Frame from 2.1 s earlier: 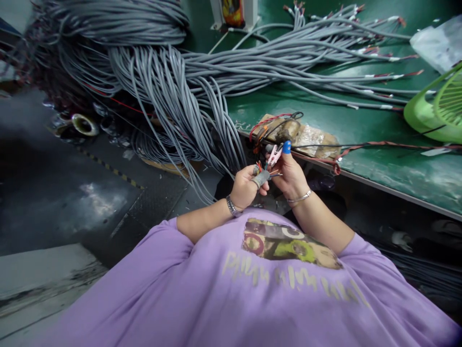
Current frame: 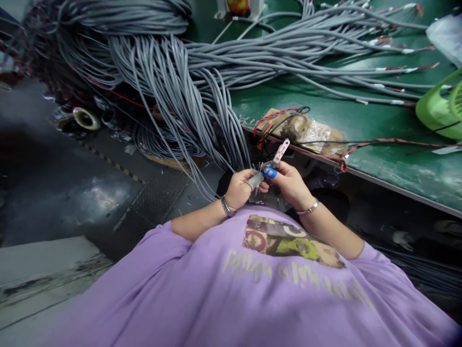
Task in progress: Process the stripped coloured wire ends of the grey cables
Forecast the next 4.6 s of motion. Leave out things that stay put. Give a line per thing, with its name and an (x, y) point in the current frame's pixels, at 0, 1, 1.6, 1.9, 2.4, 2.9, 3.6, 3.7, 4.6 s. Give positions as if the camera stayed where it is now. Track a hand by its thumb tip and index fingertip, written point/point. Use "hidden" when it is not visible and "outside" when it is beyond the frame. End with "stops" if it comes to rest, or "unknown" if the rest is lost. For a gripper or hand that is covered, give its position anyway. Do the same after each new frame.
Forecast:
grey cable with stripped coloured wires: (258, 174) (255, 171) (255, 171) (259, 169) (264, 167) (264, 169) (264, 169) (264, 169) (262, 166)
left hand: (266, 175)/(264, 180) (262, 170)/(260, 176) (262, 169)/(258, 178) (269, 170)/(263, 177) (275, 167)/(270, 174) (278, 169)/(271, 176) (277, 168)/(271, 176) (277, 168)/(271, 176) (275, 164)/(268, 171)
right hand: (264, 170)/(265, 171) (266, 174)/(269, 177) (270, 170)/(275, 175) (293, 138)/(276, 157) (295, 134)/(274, 152) (301, 132)/(273, 151) (295, 132)/(273, 149) (293, 132)/(273, 148) (293, 134)/(277, 150)

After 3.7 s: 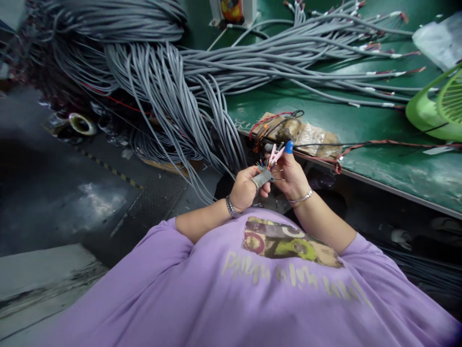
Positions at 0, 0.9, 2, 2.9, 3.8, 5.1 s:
left hand: (273, 171)/(268, 179) (271, 167)/(265, 175) (264, 172)/(260, 179) (268, 173)/(262, 180) (269, 170)/(259, 179) (266, 166)/(260, 166)

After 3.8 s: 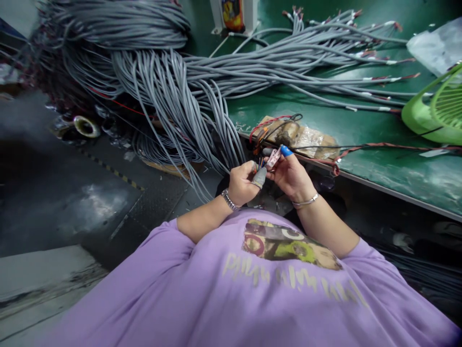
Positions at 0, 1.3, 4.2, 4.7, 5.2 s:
grey cable with stripped coloured wires: (259, 171) (260, 167) (226, 208) stops
left hand: (269, 172)/(259, 180) (266, 167)/(260, 167) unknown
right hand: (283, 140)/(270, 153) (289, 140)/(272, 157) (295, 198)/(296, 201) (316, 194)/(313, 193) unknown

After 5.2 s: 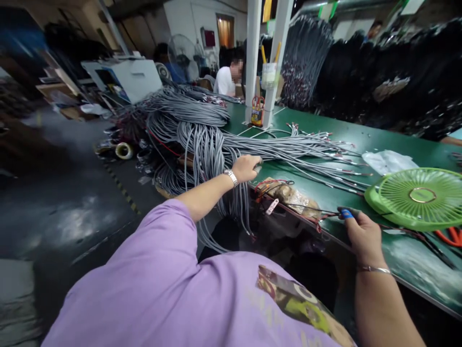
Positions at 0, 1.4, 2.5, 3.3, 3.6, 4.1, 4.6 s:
bunch of grey cables: (307, 168) (307, 168) (307, 168) (309, 180) (309, 174) (310, 129) (255, 97)
left hand: (257, 169)/(260, 164) (258, 159)/(261, 149) (277, 154)/(274, 149) (285, 176)/(295, 171) (286, 174)/(294, 167) (291, 140)/(290, 138) (265, 75)/(254, 94)

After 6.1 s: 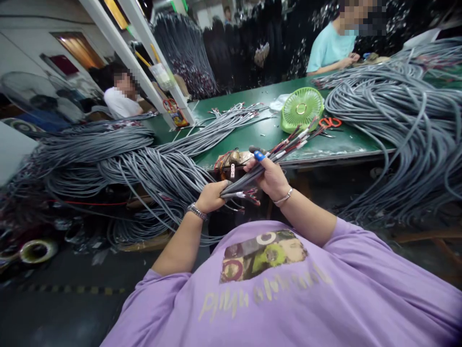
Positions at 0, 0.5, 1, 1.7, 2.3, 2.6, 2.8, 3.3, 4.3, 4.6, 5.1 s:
bunch of grey cables: (242, 183) (237, 189) (209, 196) (224, 192) (216, 193) (219, 199) (219, 199) (210, 199) (210, 194) (211, 189) (222, 194)
left hand: (230, 195)/(232, 190) (214, 196)/(219, 186) (117, 225)/(152, 219) (226, 198)/(233, 200) (233, 211)/(231, 208) (231, 205)/(229, 211) (226, 200)/(229, 208) (219, 193)/(222, 204) (225, 190)/(224, 194) (228, 187)/(225, 194) (235, 191)/(231, 196)
right hand: (256, 149)/(256, 158) (260, 154)/(271, 166) (252, 166)/(257, 173) (220, 190)/(218, 192) (205, 197)/(211, 205) (220, 188)/(222, 193) (225, 183)/(230, 191) (229, 195)/(231, 200) (228, 203)/(226, 201) (232, 187)/(233, 187) (231, 187)/(234, 189)

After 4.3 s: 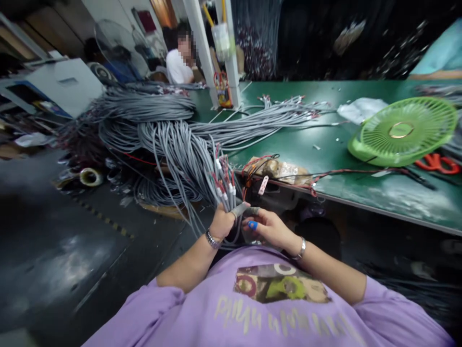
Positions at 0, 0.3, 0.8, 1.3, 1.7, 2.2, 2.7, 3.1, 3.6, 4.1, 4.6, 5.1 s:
bunch of grey cables: (230, 203) (233, 200) (243, 208) (242, 205) (233, 201) (241, 205) (236, 200) (237, 202) (244, 206) (239, 202) (237, 196) (245, 195)
left hand: (248, 204)/(246, 207) (254, 203)/(246, 208) (260, 212)/(252, 213) (259, 209)/(252, 212) (252, 202)/(248, 207) (259, 210)/(251, 212) (254, 203)/(249, 206) (254, 210)/(248, 211) (256, 217)/(249, 221) (255, 210)/(249, 211) (253, 204)/(247, 205) (262, 203)/(257, 205)
right hand: (246, 224)/(244, 216) (259, 206)/(259, 203) (257, 205)/(259, 205) (254, 203)/(259, 204) (249, 214)/(253, 216) (253, 205)/(257, 204) (254, 204)/(258, 206) (263, 202)/(260, 198) (254, 208)/(258, 200) (261, 201)/(262, 205) (271, 188)/(268, 199) (272, 176)/(263, 189)

